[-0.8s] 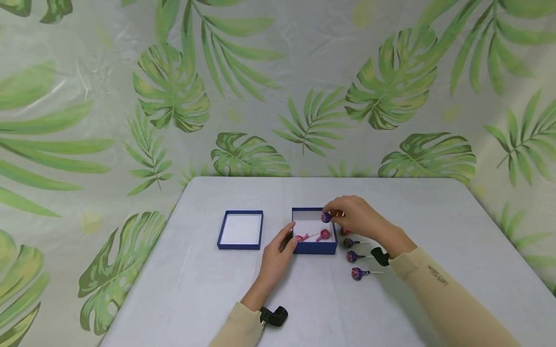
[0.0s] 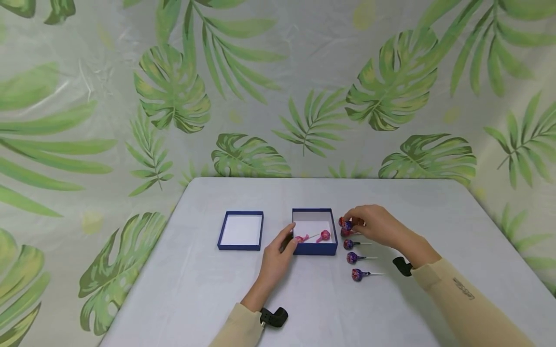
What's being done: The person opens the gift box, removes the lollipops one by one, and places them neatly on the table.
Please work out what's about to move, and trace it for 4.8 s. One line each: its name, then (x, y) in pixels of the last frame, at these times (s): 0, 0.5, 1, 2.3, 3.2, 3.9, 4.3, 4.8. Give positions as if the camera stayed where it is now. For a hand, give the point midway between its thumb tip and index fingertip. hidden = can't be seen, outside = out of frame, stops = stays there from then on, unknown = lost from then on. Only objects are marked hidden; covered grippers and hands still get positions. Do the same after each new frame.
purple lollipop: (348, 226) (358, 232) (363, 236) (364, 236) hidden hidden hidden hidden
right hand: (352, 225) (362, 231) (367, 235) (370, 234) (345, 226) (319, 227) (309, 234) (309, 238)

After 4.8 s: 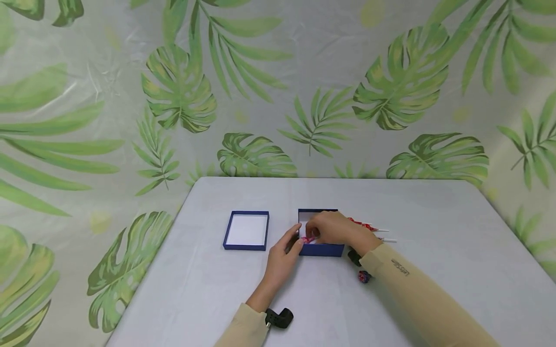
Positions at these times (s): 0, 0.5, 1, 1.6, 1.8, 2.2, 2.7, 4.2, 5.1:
pink lollipop: (305, 240) (304, 232) (305, 224) (317, 220) (321, 218) (334, 217) (349, 222) (373, 250) (376, 252)
right hand: (315, 239) (313, 233) (315, 226) (326, 221) (331, 220) (343, 219) (358, 225) (382, 251) (382, 248)

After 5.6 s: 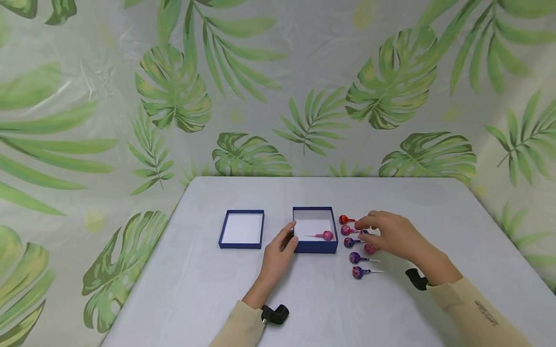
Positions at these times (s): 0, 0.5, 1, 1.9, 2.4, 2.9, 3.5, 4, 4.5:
pink lollipop: (328, 235) (328, 235) (328, 235) (325, 233) (324, 225) (323, 217) (328, 212) (334, 218) (349, 231)
right hand: (360, 233) (337, 226) (324, 234) (326, 232) (324, 228) (322, 219) (326, 216) (340, 217) (361, 232)

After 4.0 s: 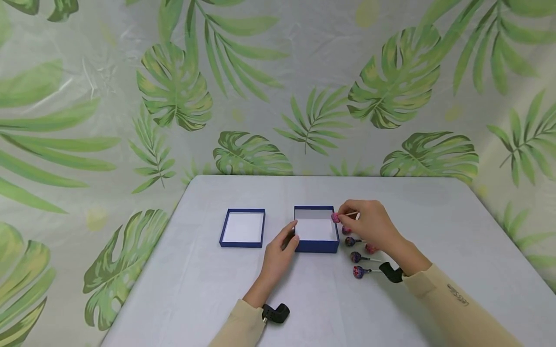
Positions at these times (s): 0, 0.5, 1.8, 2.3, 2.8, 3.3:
pink lollipop: (335, 218) (351, 230) (372, 256) (373, 261) stops
right hand: (341, 217) (362, 232) (382, 258) (382, 260) (382, 264) (385, 265)

